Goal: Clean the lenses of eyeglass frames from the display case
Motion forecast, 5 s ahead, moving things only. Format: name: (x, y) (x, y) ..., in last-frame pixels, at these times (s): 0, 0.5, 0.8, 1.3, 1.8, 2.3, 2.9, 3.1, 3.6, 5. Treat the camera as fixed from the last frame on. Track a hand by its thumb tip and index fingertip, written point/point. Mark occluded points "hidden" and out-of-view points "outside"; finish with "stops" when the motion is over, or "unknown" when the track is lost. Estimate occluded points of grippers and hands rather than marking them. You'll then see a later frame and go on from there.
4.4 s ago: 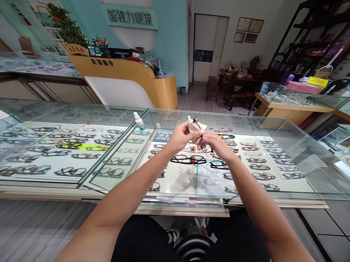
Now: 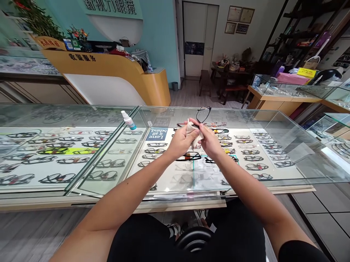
dark-framed eyeglasses with yellow tag: (200, 124) (199, 123) (198, 124) (208, 116) (193, 128) (193, 107) (197, 40) (197, 47) (199, 54) (197, 52)
beige cleaning cloth: (192, 131) (193, 132) (192, 133) (167, 117) (166, 116) (165, 115) (146, 63) (153, 66) (154, 68) (153, 69)
left hand: (203, 131)/(198, 133) (203, 131)/(198, 134) (196, 125)/(194, 135) (173, 111)/(171, 124) (196, 132)/(188, 116) (189, 112)/(171, 94) (185, 57)/(154, 22) (189, 62)/(161, 29) (187, 61)/(164, 48) (183, 56)/(162, 46)
right hand: (198, 122)/(186, 121) (199, 122)/(186, 122) (197, 125)/(185, 125) (208, 118)/(197, 120) (198, 128)/(198, 139) (200, 120)/(212, 99) (221, 63)/(239, 22) (221, 65)/(234, 31) (217, 67)/(229, 46) (216, 65)/(230, 49)

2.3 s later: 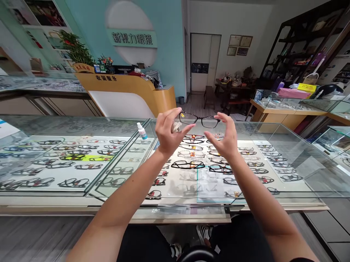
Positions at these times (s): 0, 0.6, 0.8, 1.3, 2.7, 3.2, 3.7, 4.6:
dark-framed eyeglasses with yellow tag: (200, 120) (203, 78) (203, 80) (205, 83) (203, 82) (202, 81) (201, 81) (197, 79)
beige cleaning cloth: (176, 127) (169, 92) (173, 93) (172, 93) (171, 94) (169, 93) (170, 93) (173, 94)
left hand: (196, 124)/(181, 110) (195, 88)/(176, 67) (198, 90)/(180, 70) (196, 88)/(179, 79) (193, 85)/(178, 78) (194, 83)/(176, 79) (192, 85)/(176, 78) (196, 85)/(169, 73)
right hand: (205, 131)/(215, 114) (221, 91)/(232, 67) (221, 91)/(229, 70) (218, 92)/(227, 77) (217, 90)/(227, 80) (219, 90)/(226, 79) (219, 90)/(225, 77) (215, 94)/(223, 71)

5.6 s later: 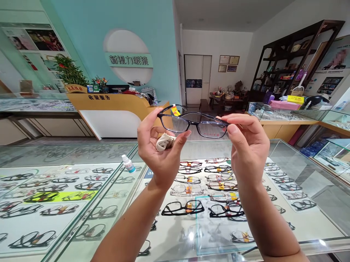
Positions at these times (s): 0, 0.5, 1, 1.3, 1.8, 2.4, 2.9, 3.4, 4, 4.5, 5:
dark-framed eyeglasses with yellow tag: (193, 124) (197, 125) (195, 125) (195, 127) (199, 134) (208, 123) (192, 122) (206, 162) (194, 212) (193, 205) (193, 201)
beige cleaning cloth: (165, 142) (169, 140) (168, 142) (168, 144) (177, 145) (175, 145) (174, 138) (183, 162) (186, 220) (184, 209) (185, 204)
left hand: (195, 135)/(161, 113) (197, 136)/(167, 110) (198, 136)/(167, 113) (199, 137)/(166, 114) (207, 146)/(187, 115) (196, 133)/(189, 134) (197, 129)/(191, 132) (199, 164)/(193, 167) (183, 227)/(180, 232) (182, 218)/(181, 216) (184, 210)/(179, 212)
right hand: (228, 127)/(227, 124) (231, 127)/(230, 125) (228, 123)/(226, 121) (226, 124)/(223, 122) (206, 138)/(204, 140) (210, 129)/(207, 131) (199, 139)/(192, 135) (232, 145)/(229, 140) (248, 214)/(262, 226) (244, 224)/(266, 240) (248, 227)/(267, 242)

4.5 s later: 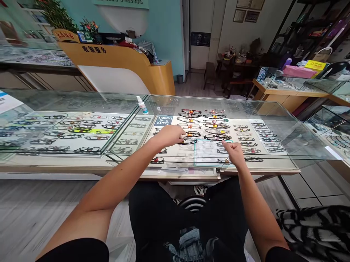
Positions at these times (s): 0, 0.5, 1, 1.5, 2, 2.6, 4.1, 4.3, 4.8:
dark-framed eyeglasses with yellow tag: (189, 135) (189, 132) (190, 131) (191, 133) (167, 133) (123, 163) (156, 141) (158, 137) (168, 101)
beige cleaning cloth: (183, 136) (183, 133) (184, 127) (184, 129) (151, 144) (107, 185) (136, 149) (139, 144) (153, 107)
left hand: (181, 140)/(180, 140) (182, 136)/(179, 138) (184, 131)/(180, 133) (185, 132)/(182, 135) (164, 137)/(163, 138) (141, 159)/(134, 157) (152, 142)/(152, 145) (156, 138)/(155, 142) (165, 103)/(167, 105)
right hand: (221, 140)/(234, 152) (224, 141)/(234, 152) (226, 141)/(236, 152) (225, 141)/(235, 153) (222, 141)/(233, 152) (197, 199)/(208, 208) (179, 206)/(179, 200) (170, 203)/(172, 205) (165, 106)/(173, 113)

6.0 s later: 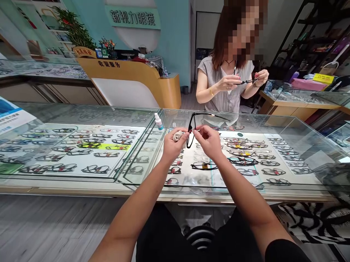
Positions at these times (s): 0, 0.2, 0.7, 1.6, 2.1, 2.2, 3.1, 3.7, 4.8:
dark-framed eyeglasses with yellow tag: (191, 130) (190, 128) (174, 121) (189, 162) (214, 178) (216, 179) (228, 182) (194, 178) (193, 184)
beige cleaning cloth: (178, 135) (175, 135) (157, 134) hidden (153, 161) (154, 159) (151, 161) stops
small white spray bottle with blue label: (159, 122) (159, 122) (159, 122) (159, 122) (159, 122) (159, 122) (159, 122) (168, 179) (147, 173)
left hand: (190, 132)/(188, 133) (188, 130)/(185, 131) (172, 123)/(170, 124) (186, 167)/(183, 164) (163, 151)/(160, 147) (163, 150)/(158, 145) (167, 125)/(164, 124) (168, 156)/(175, 179) (148, 151)/(161, 162)
right hand: (193, 131)/(195, 133) (196, 130)/(200, 134) (198, 131)/(199, 134) (183, 176)/(183, 166) (208, 191)/(204, 181) (211, 192)/(207, 183) (224, 191)/(218, 184) (192, 189)/(187, 183) (191, 194)/(184, 186)

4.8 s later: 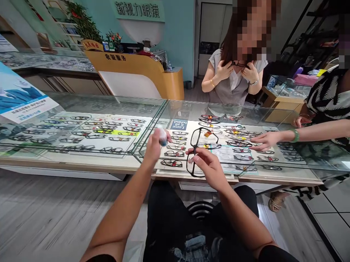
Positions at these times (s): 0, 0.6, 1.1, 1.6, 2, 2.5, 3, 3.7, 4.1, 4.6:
dark-framed eyeglasses with yellow tag: (195, 151) (199, 157) (200, 160) (202, 161) (201, 161) (207, 149) (207, 151) (205, 153) (204, 152) (204, 150)
beige cleaning cloth: (162, 135) (162, 135) (163, 134) (164, 134) (160, 138) (186, 157) (201, 162) (202, 167) (200, 167) (201, 164)
small white spray bottle with blue label: (162, 137) (160, 119) stops
left hand: (160, 128)/(169, 139) (163, 123)/(160, 120) (164, 137)/(163, 135) (164, 139)/(162, 137) (157, 130)/(154, 131) (183, 141)/(182, 146) (199, 154)/(196, 159) (206, 168)/(206, 165) (207, 163)/(205, 159) (209, 162)/(206, 155)
right hand: (193, 156)/(188, 155) (197, 162)/(192, 160) (199, 165)/(194, 162) (200, 166)/(195, 164) (200, 166)/(195, 165) (205, 153)/(200, 151) (206, 156)/(203, 152) (206, 159)/(199, 160) (205, 156)/(200, 167) (205, 153)/(199, 162)

